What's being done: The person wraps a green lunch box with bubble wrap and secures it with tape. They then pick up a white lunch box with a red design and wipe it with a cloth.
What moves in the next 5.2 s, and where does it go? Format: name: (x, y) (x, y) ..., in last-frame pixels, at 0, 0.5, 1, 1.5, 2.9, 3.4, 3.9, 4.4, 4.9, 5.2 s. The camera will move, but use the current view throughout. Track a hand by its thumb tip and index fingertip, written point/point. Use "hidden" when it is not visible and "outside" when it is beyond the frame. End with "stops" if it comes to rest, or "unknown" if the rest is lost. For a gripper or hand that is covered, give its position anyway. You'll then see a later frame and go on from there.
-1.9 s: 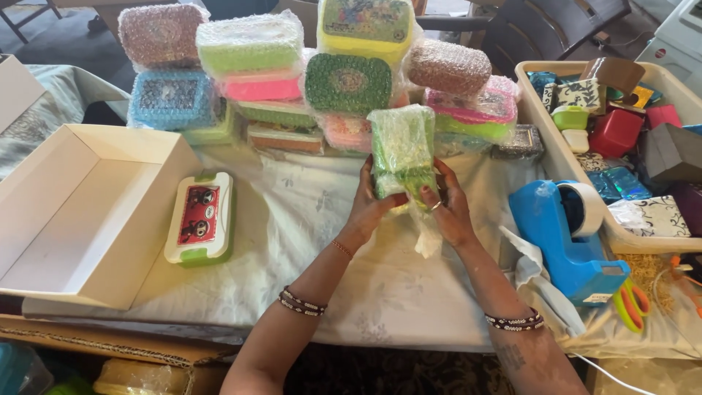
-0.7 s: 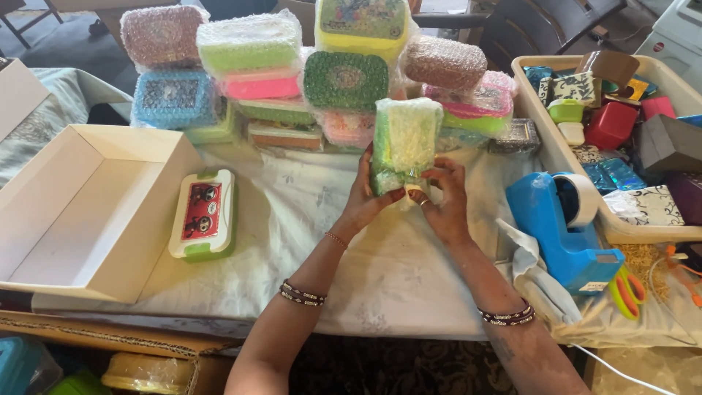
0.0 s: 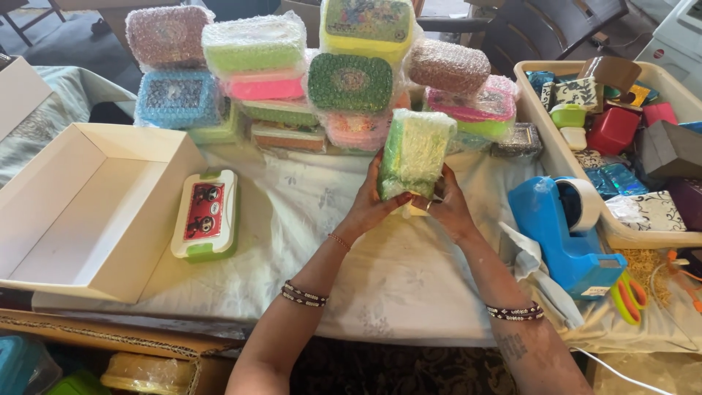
green lunch box in bubble wrap: (415, 158) (414, 159) (417, 158) (417, 157) (423, 156) (423, 154) (424, 155) (420, 153) (429, 161) (431, 162)
left hand: (411, 195)/(386, 146) (405, 192)/(391, 155) (412, 197)/(390, 153) (410, 193)/(388, 154) (415, 187)/(394, 158) (416, 187)/(394, 155) (419, 195)/(395, 154) (414, 191)/(392, 152) (420, 200)/(396, 158) (422, 201)/(399, 158)
right hand: (412, 201)/(431, 159) (412, 201)/(429, 161) (412, 200)/(433, 159) (414, 195)/(429, 161) (419, 191)/(434, 162) (421, 189)/(436, 161) (422, 186)/(439, 159) (465, 203)/(484, 184) (616, 247)/(624, 257) (618, 241)/(612, 245)

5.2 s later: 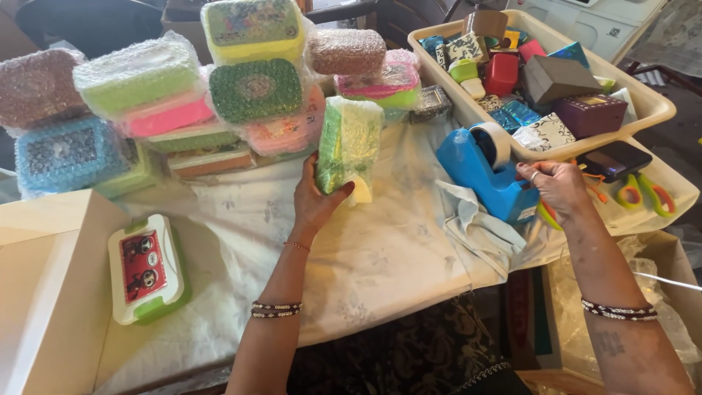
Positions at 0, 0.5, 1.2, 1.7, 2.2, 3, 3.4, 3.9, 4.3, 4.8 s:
strip of clear tape: hidden (528, 178) (541, 198) (543, 202) (547, 198) (490, 176) (351, 179) (355, 175) (347, 173) (351, 169)
left hand: (352, 184)/(319, 151) (353, 186)/(321, 151) (352, 186)/(320, 153) (350, 189)/(317, 155) (355, 189)/(321, 154) (350, 187)/(316, 153) (351, 186)/(318, 153) (353, 186)/(317, 151) (341, 175)/(314, 151) (336, 173)/(313, 155)
right hand: (521, 167)/(518, 172) (542, 171)/(544, 171) (545, 205)/(550, 215) (551, 196)/(554, 207) (554, 197)/(555, 203) (495, 173)/(489, 177) (358, 181)/(360, 185) (357, 176)/(364, 183) (352, 177)/(360, 177) (358, 167)/(366, 175)

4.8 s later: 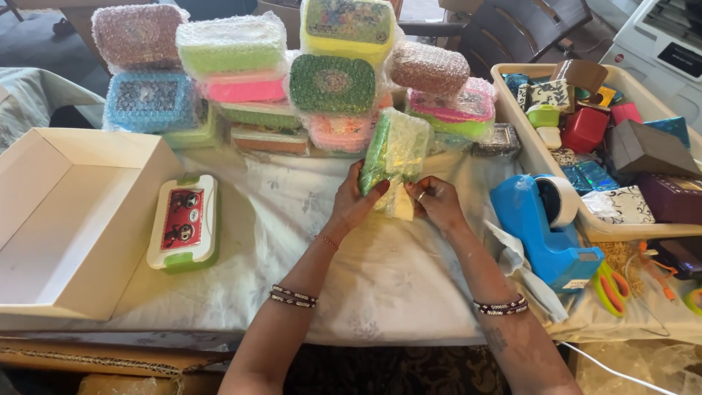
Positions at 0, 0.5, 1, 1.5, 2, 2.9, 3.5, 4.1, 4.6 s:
green lunch box in bubble wrap: (396, 157) (391, 159) (387, 184) (391, 168) (393, 158) (398, 176) (403, 177) (396, 182) (395, 184)
left hand: (387, 184)/(370, 160) (372, 173)/(368, 161) (350, 161)/(363, 151) (394, 194)/(373, 151) (357, 164)/(359, 159) (374, 179)/(358, 162) (375, 185)/(363, 163) stops
right hand: (409, 184)/(414, 194) (415, 195)/(427, 160) (410, 199)/(410, 166) (416, 186)/(427, 158) (438, 171)/(443, 159) (433, 173)/(443, 166) (436, 173)/(438, 162) (434, 177)/(434, 161) (429, 180)/(430, 167)

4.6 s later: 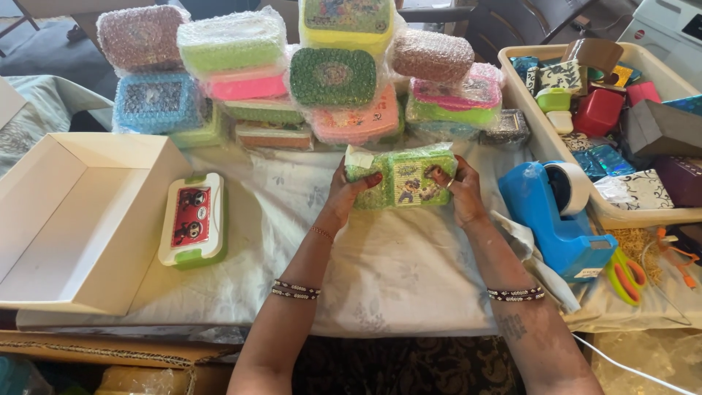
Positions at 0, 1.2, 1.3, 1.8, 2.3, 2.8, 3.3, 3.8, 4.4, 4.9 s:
green lunch box in bubble wrap: (400, 176) (424, 153) (424, 154) (418, 157) (382, 147) (388, 152) (387, 153) (384, 151) (382, 145) (399, 158)
left hand: (379, 178)/(367, 151) (364, 162)/(375, 169) (366, 163)/(376, 175) (363, 159)/(369, 162) (354, 155)/(348, 154) (358, 157)/(354, 157) (357, 157)/(352, 157) (352, 155)/(349, 158) (351, 157)/(341, 148) (371, 174)/(356, 150)
right hand: (435, 170)/(436, 157) (465, 155)/(454, 151) (465, 155)/(452, 152) (460, 157)/(448, 152) (450, 161)/(438, 159) (439, 173)/(442, 167) (443, 167)/(444, 170) (438, 167)/(442, 167) (439, 164)/(438, 160) (441, 160)/(441, 149)

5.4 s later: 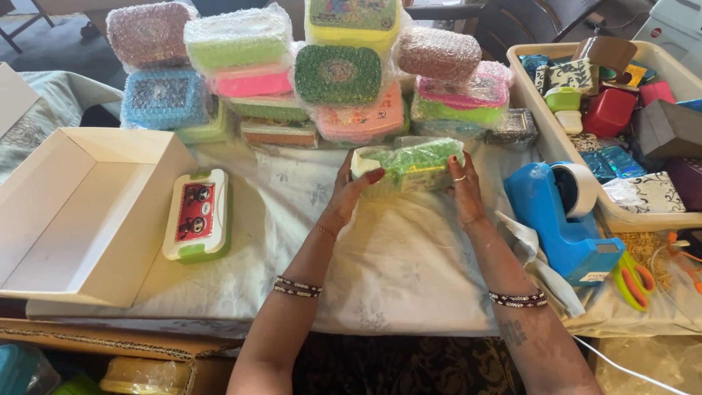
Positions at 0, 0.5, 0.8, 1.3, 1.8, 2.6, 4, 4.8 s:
green lunch box in bubble wrap: (407, 165) (412, 169) (403, 169) (402, 176) (401, 178) (398, 171) (414, 157) (408, 165)
left hand: (379, 171)/(371, 147) (385, 176)/(382, 157) (379, 172)/(371, 149) (381, 173)/(377, 155) (381, 174)/(377, 158) (355, 154)/(355, 143) (385, 174)/(367, 145) (391, 174)/(364, 148)
right hand: (454, 159)/(457, 146) (455, 165)/(461, 148) (444, 172)/(443, 149) (417, 177)/(427, 161) (425, 169)/(428, 165) (423, 175)/(434, 146) (440, 160)/(449, 146) (425, 178)/(439, 153)

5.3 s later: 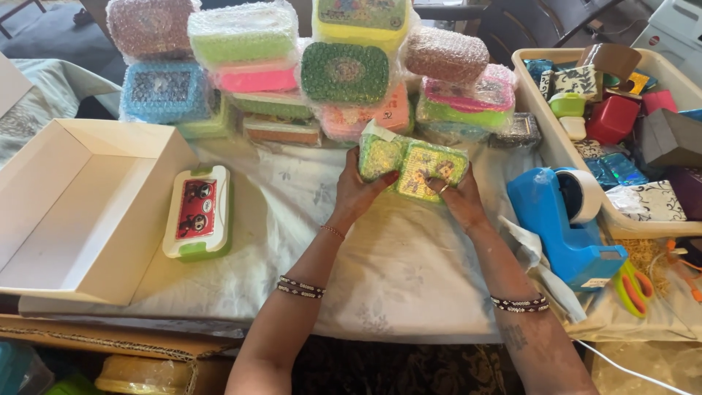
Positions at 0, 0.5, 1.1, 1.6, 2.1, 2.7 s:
green lunch box in bubble wrap: (414, 165) (411, 162) (418, 154) (418, 158) (460, 103) (552, 32)
left hand: (396, 173)/(367, 146) (393, 171)/(364, 147) (393, 178)/(380, 168) (380, 164)/(382, 158) (408, 200)/(404, 177) (409, 204)/(404, 187)
right hand: (431, 181)/(446, 155) (431, 177)/(446, 155) (450, 162)/(453, 155) (462, 160)/(453, 156) (502, 136)/(501, 124) (575, 40)/(596, 49)

